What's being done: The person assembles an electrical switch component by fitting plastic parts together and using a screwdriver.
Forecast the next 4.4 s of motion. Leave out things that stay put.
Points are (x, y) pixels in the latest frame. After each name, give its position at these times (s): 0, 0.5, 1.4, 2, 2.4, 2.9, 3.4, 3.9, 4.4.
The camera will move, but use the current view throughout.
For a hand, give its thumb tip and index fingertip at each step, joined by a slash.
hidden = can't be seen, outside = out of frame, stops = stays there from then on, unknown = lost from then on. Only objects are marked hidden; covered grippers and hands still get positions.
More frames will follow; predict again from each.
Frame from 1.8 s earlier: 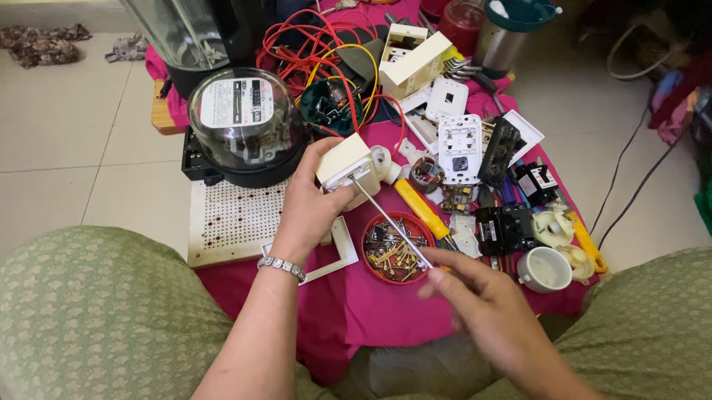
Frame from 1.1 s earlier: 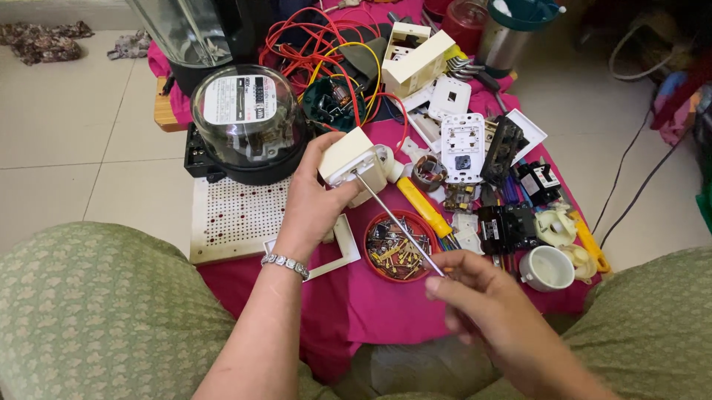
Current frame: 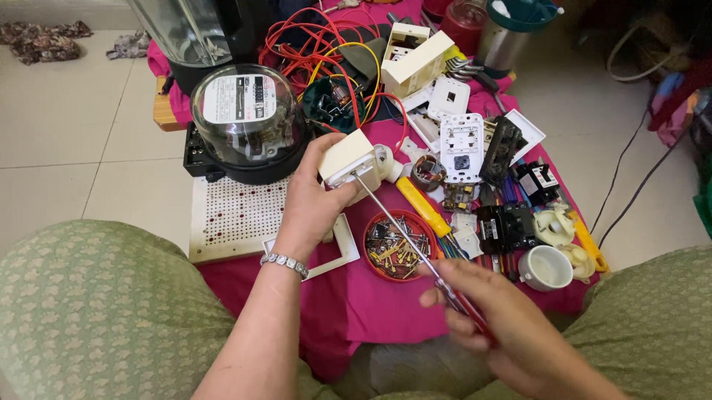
right hand: (448, 265)/(417, 271) (454, 264)/(424, 270) (458, 264)/(424, 266) (444, 270)/(428, 273) (454, 266)/(420, 266) (451, 265)/(418, 269) (454, 263)/(433, 284) (456, 269)/(426, 263) (451, 268)/(416, 260)

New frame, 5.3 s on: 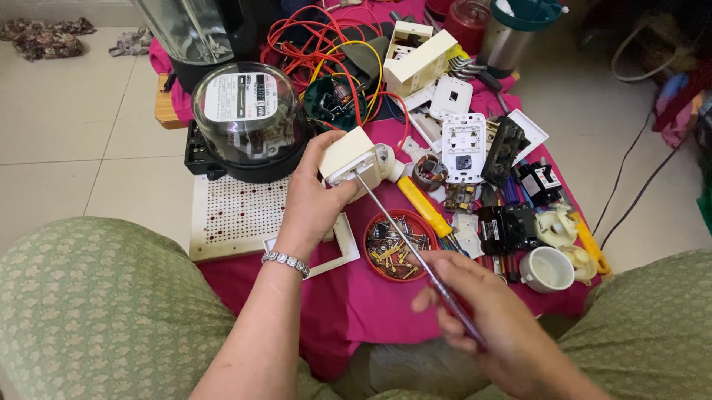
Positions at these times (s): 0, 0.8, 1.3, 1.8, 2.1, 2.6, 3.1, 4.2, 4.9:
cream switch box with white mounting plate: (350, 162) (349, 162) (349, 161) (349, 165) (352, 165) (347, 161) (357, 166) (388, 173) (356, 162)
long red-handled screwdriver: (421, 261) (420, 260) (420, 256) (415, 245) (420, 242) (413, 241) (415, 249) (450, 170) (417, 228)
left hand: (350, 189)/(343, 137) (347, 189)/(339, 137) (350, 185)/(338, 133) (354, 176)/(320, 136) (355, 181)/(334, 137) (350, 177)/(326, 130) (359, 186)/(321, 126) (378, 174)/(352, 139) (359, 178)/(324, 137)
right hand: (446, 262)/(415, 258) (430, 274)/(413, 256) (444, 261)/(417, 258) (421, 269)/(406, 227) (428, 269)/(413, 231) (445, 248)/(410, 234) (424, 275)/(409, 233) (430, 183)/(433, 167) (440, 275)/(430, 233)

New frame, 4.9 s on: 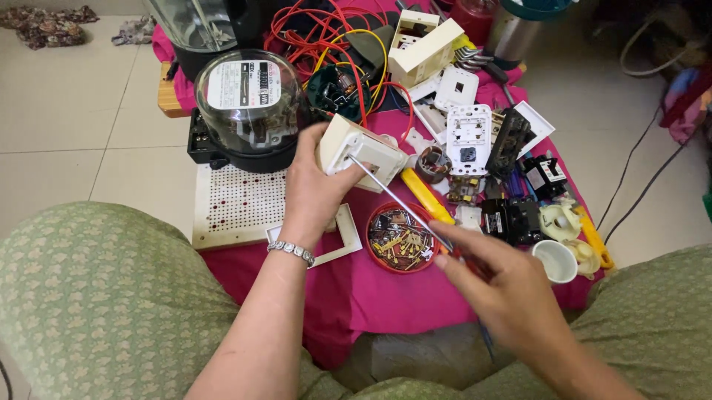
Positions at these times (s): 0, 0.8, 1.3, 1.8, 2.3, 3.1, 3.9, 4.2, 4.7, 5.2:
cream switch box with white mounting plate: (360, 154) (357, 156) (358, 159) (360, 163) (360, 165) (355, 152) (343, 142) (341, 145) (336, 129) (299, 92)
long red-handled screwdriver: (422, 221) (422, 237) (424, 237) (425, 235) (421, 244) (413, 231) (431, 198) (429, 205) (429, 205) hidden
white rectangular switch cover frame: (320, 237) (320, 237) (320, 237) (320, 237) (320, 237) (320, 237) (320, 237) (320, 237) (321, 245) (385, 178)
left hand: (364, 170)/(329, 129) (365, 174)/(336, 135) (363, 177)/(336, 130) (364, 181)/(341, 127) (363, 184)/(342, 135) (359, 168)/(326, 119) (322, 132)/(314, 148) (304, 123)/(304, 147) (317, 134)/(310, 126) (306, 121)/(264, 92)
right hand: (444, 269)/(434, 227) (444, 255)/(420, 236) (440, 265)/(426, 238) (441, 271)/(432, 234) (432, 269)/(416, 236) (431, 247)/(406, 226) (435, 223)/(438, 195) (370, 249)/(364, 233) (326, 267)/(327, 257) (411, 201)/(409, 192)

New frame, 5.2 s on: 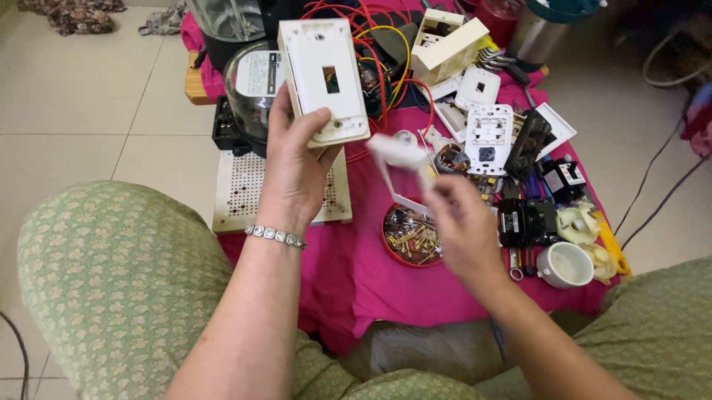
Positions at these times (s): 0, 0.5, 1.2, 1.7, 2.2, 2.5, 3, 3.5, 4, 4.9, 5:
cream switch box with white mounting plate: (325, 82) (394, 133) (429, 155) (428, 158) (430, 157) (431, 155) (430, 155) (457, 156) (429, 160) (430, 150) (427, 148)
white rectangular switch cover frame: (403, 172) (450, 162) (442, 157) (439, 158) (437, 157) (436, 155) (431, 155) (479, 154) (454, 159) (495, 170) (502, 170)
left hand: (332, 110)/(290, 82) (387, 146)/(370, 125) (419, 180)/(397, 136) (434, 186)/(400, 146) (426, 178)/(402, 143) (421, 178)/(400, 141) (413, 178)/(399, 138) (430, 177)/(429, 131) (414, 168)/(403, 139) (406, 163)/(401, 126) (402, 161)/(397, 125)
right hand: (428, 196)/(426, 187) (479, 173)/(464, 163) (474, 166)/(465, 159) (469, 162)/(463, 169) (469, 159)/(460, 167) (472, 160)/(450, 160) (449, 166)/(438, 162) (488, 171)/(444, 172) (461, 171)/(443, 170) (478, 170)/(459, 171) (482, 169)/(461, 164)

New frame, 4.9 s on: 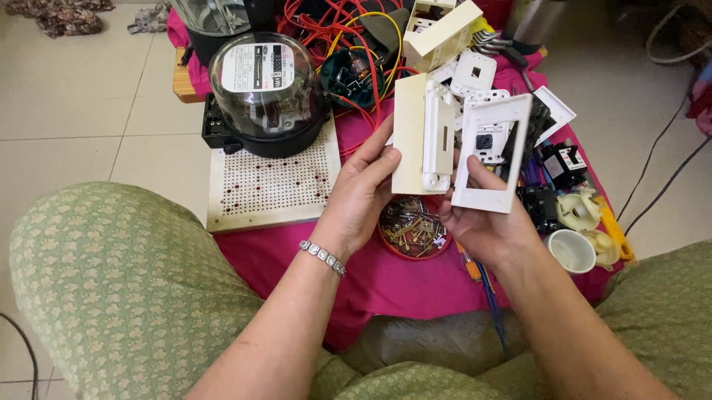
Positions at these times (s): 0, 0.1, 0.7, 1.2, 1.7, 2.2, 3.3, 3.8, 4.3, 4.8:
cream switch box with white mounting plate: (423, 136) (419, 134) (423, 134) (421, 139) (426, 175) (430, 154) (430, 183) (430, 183) (426, 177) (432, 175)
white rectangular switch cover frame: (492, 153) (498, 154) (465, 135) (448, 137) (437, 168) (440, 150) (459, 171) (459, 169) (440, 177) (442, 176)
left hand: (398, 150)/(393, 112) (394, 148)/(388, 111) (397, 151)/(392, 114) (402, 158)/(399, 124) (364, 122)/(402, 158) (403, 147)/(407, 143) (424, 160)/(417, 153) (416, 161)/(417, 155) (402, 151)/(397, 147) (425, 156)/(411, 136)
right hand: (474, 155)/(455, 156) (477, 153)/(456, 149) (463, 142)/(463, 136) (464, 142)/(451, 138) (443, 168)/(448, 138) (486, 142)/(476, 139) (456, 154)/(462, 139) (483, 153)/(464, 147) (466, 149)/(458, 141) (481, 147)/(451, 148)

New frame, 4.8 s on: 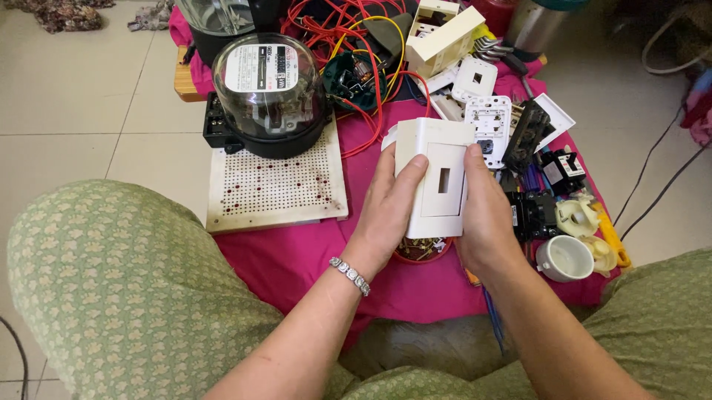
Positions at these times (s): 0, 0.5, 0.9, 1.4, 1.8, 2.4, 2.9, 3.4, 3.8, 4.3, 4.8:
cream switch box with white mounting plate: (433, 178) (429, 175) (434, 179) (431, 178) (389, 173) (427, 138) (439, 124) (436, 122) (421, 164) (391, 170) (412, 176)
white rectangular switch cover frame: (443, 179) (430, 185) (433, 189) (430, 188) (391, 170) (429, 131) (439, 122) (436, 121) (425, 162) (391, 161) (411, 170)
left hand: (428, 158)/(413, 139) (401, 146)/(398, 126) (409, 153)/(405, 128) (407, 148)/(405, 127) (343, 124)/(363, 146) (407, 141)/(403, 148) (417, 148)/(406, 130) (415, 161)/(406, 124) (373, 116)/(377, 124) (359, 136)/(349, 152) (438, 203)/(393, 120)
right hand: (481, 152)/(452, 152) (464, 154)/(459, 128) (467, 147)/(464, 119) (464, 148)/(462, 117) (417, 180)/(407, 182) (448, 160)/(437, 159) (441, 168)/(443, 129) (431, 181)/(456, 118) (452, 197)/(437, 163) (433, 179)/(430, 175) (433, 183)/(442, 176)

